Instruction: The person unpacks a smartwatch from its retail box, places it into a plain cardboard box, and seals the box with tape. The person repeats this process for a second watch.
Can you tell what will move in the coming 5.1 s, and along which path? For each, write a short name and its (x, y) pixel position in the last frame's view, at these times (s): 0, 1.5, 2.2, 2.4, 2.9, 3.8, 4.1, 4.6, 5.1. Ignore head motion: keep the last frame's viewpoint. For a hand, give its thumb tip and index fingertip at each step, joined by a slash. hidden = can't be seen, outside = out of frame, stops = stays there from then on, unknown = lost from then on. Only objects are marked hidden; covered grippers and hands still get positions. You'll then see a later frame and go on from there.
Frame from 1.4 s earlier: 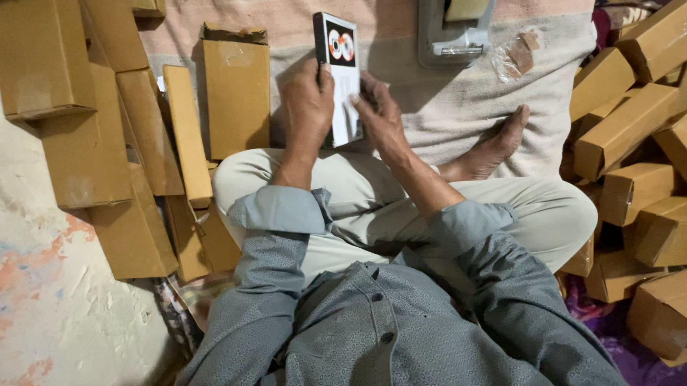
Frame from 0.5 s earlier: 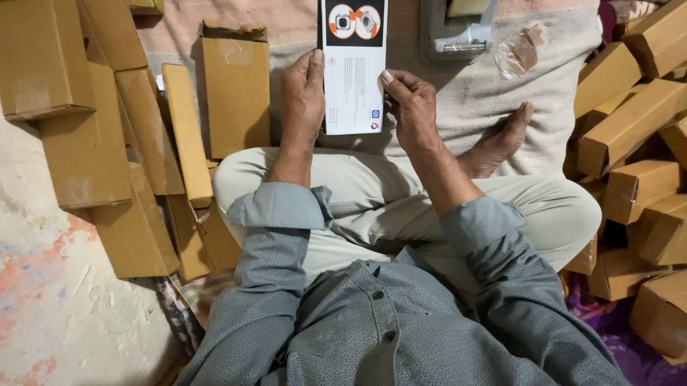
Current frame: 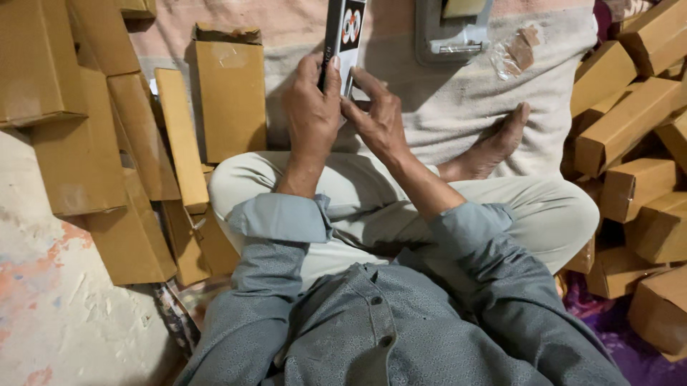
black smartwatch box lid: (334, 43) (284, 44) (305, 75) stops
white box tray with smartwatch: (349, 48) (371, 56) (420, 84) (401, 145) (408, 175) (465, 237) (459, 249) (431, 223) (381, 243)
left hand: (335, 61)/(330, 62) (290, 60)/(261, 33) (349, 119)/(361, 113) (315, 142)/(339, 133) (335, 171)/(361, 167) (444, 303)/(382, 237) (377, 275)/(377, 233) (332, 283)/(355, 231) (334, 271)/(353, 230)
right hand: (342, 101)/(356, 71) (390, 69)/(385, 63) (416, 130)/(418, 109) (467, 144)/(466, 125) (382, 230)/(445, 181) (571, 215)/(543, 202) (567, 256)/(556, 227) (449, 224)/(435, 200) (380, 235)/(445, 198)

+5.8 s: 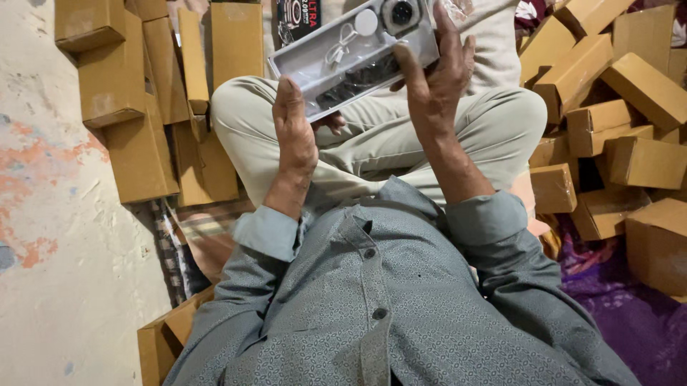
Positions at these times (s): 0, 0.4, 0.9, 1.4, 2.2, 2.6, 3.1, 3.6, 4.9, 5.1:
white box tray with smartwatch: (354, 56) (363, 81) (363, 87) (364, 89) (375, 87) (367, 118) (420, 52) (385, 52) (396, 37) (407, 33)
left hand: (287, 82)/(319, 75) (294, 94)/(311, 96) (297, 87)/(320, 107) (294, 86)/(317, 101) (319, 81)/(333, 80) (335, 81)/(343, 91) (353, 96)/(355, 77) (332, 72)/(338, 54) (273, 39)/(282, 40) (287, 20)/(276, 19)
right hand: (396, 49)/(437, 5) (408, 43)/(421, 52) (403, 54)/(419, 62) (392, 63)/(412, 67) (457, 45)/(443, 37) (387, 76)/(379, 71) (460, 46)/(449, 38) (415, 69)/(406, 64) (419, 51)/(427, 47) (426, 45)/(454, 38)

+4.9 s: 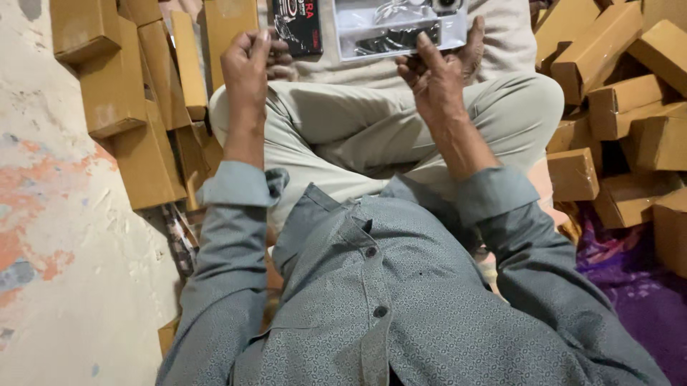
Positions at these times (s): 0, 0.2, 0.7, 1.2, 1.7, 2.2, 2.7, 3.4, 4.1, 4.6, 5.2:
black smartwatch box lid: (297, 21) (297, 21) outside outside outside outside outside outside outside outside outside
white box tray with smartwatch: (399, 24) (411, 15) (392, 14) (372, 9) outside outside hidden hidden hidden hidden hidden
plain brown cardboard box: (228, 27) (228, 27) (228, 27) (228, 27) (228, 27) (228, 27) (228, 27) (228, 27) (228, 27) (242, 16) outside
left hand: (264, 36)/(274, 35) (279, 8)/(267, 8) (323, 39)/outside outside outside (359, 25)/outside (361, 1)/outside outside (274, 1)/outside (273, 28)/outside (398, 23)/outside
right hand: (424, 39)/(435, 32) (433, 30)/(465, 18) (417, 29)/(412, 30) (406, 9)/(396, 9) outside outside (376, 5)/(371, 8) (379, 0)/(376, 2) (377, 42)/(384, 43) (362, 44)/(360, 42) outside

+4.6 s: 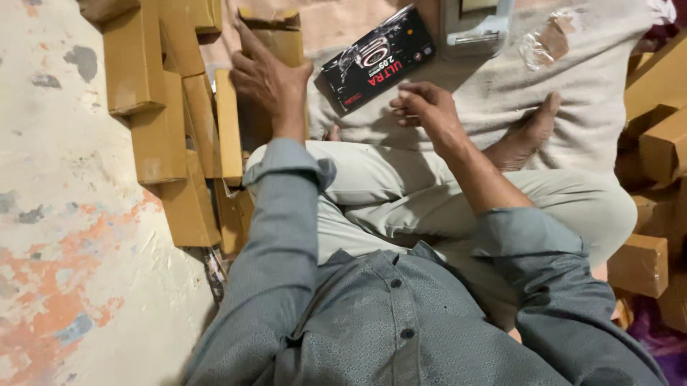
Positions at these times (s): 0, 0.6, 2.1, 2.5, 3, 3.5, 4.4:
black smartwatch box lid: (376, 60) (376, 60) (376, 60) (376, 60) (365, 36) outside (256, 39)
plain brown cardboard box: (274, 64) (425, 82) (401, 73) (320, 61) (300, 71) (321, 77) (344, 95)
left hand: (307, 67)/(234, 23) (446, 117)/(395, 65) (384, 88)/(392, 55) (250, 48)/(262, 17) (244, 20)/(255, 41) (270, 27)/(281, 35) (313, 23)/(334, 14)
right hand: (404, 93)/(403, 81) (443, 64)/(432, 57) (427, 61)/(419, 50) (434, 55)/(419, 56) (406, 38)/(413, 55) outside outside

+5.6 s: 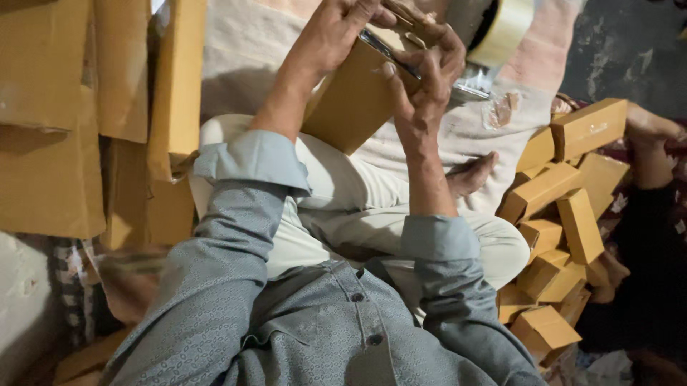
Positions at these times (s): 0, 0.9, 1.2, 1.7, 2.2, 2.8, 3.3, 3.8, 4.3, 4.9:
plain brown cardboard box: (360, 91) (357, 85) (357, 90) (357, 97) (371, 97) (368, 112) (378, 110) stops
left hand: outside/(387, 15) (358, 16)/(382, 3) (380, 6)/(384, 15) (381, 31)/(381, 38) (398, 56)/(415, 9) (400, 68)/(396, 38) (402, 74)/(409, 18) (414, 89)/(405, 20) (416, 80)/(398, 40) (386, 18)/(375, 39)
right hand: (386, 70)/(401, 63) (418, 33)/(413, 19) (416, 41)/(413, 26) (410, 62)/(406, 48) (408, 55)/(436, 22) (402, 58)/(417, 45) (412, 71)/(433, 53) (418, 82)/(423, 57) (420, 78)/(442, 49) (434, 56)/(429, 53)

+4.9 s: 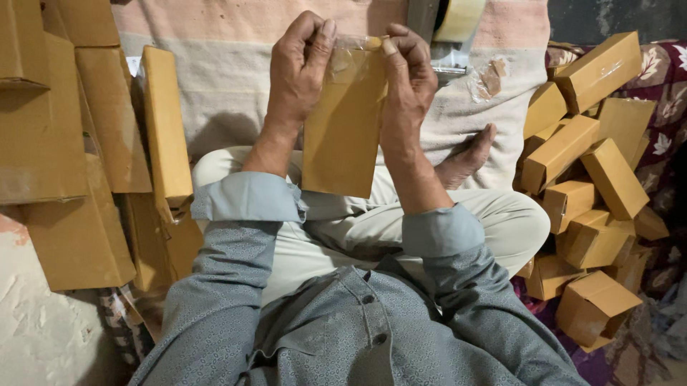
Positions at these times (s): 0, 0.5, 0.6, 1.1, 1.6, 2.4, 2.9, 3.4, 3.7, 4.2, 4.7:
plain brown cardboard box: (345, 118) (345, 130) (345, 133) (354, 157) (403, 146) (395, 142) (398, 140) (397, 136) (392, 126) (357, 110) (351, 141)
strip of clear tape: hidden hidden hidden hidden hidden (445, 67) (448, 71) (444, 74) (438, 84) (436, 119) (357, 140)
left hand: (332, 28)/(328, 49) (365, 65)/(356, 53) (369, 79)/(363, 59) (383, 114)/(383, 93) (433, 102)/(427, 84) (422, 96)/(421, 75) (423, 95)/(422, 74) (422, 92)/(419, 73) (405, 78)/(406, 49) (355, 100)/(344, 92) (355, 145)/(329, 132)
right hand: (391, 50)/(385, 49) (396, 56)/(388, 66) (413, 51)/(410, 59) (473, 65)/(464, 59) (469, 31)/(466, 48) (454, 74)/(451, 90) (456, 76)/(451, 92) (443, 79)/(442, 95) (442, 92)/(442, 106) (447, 131)/(449, 144) (370, 147)/(377, 156)

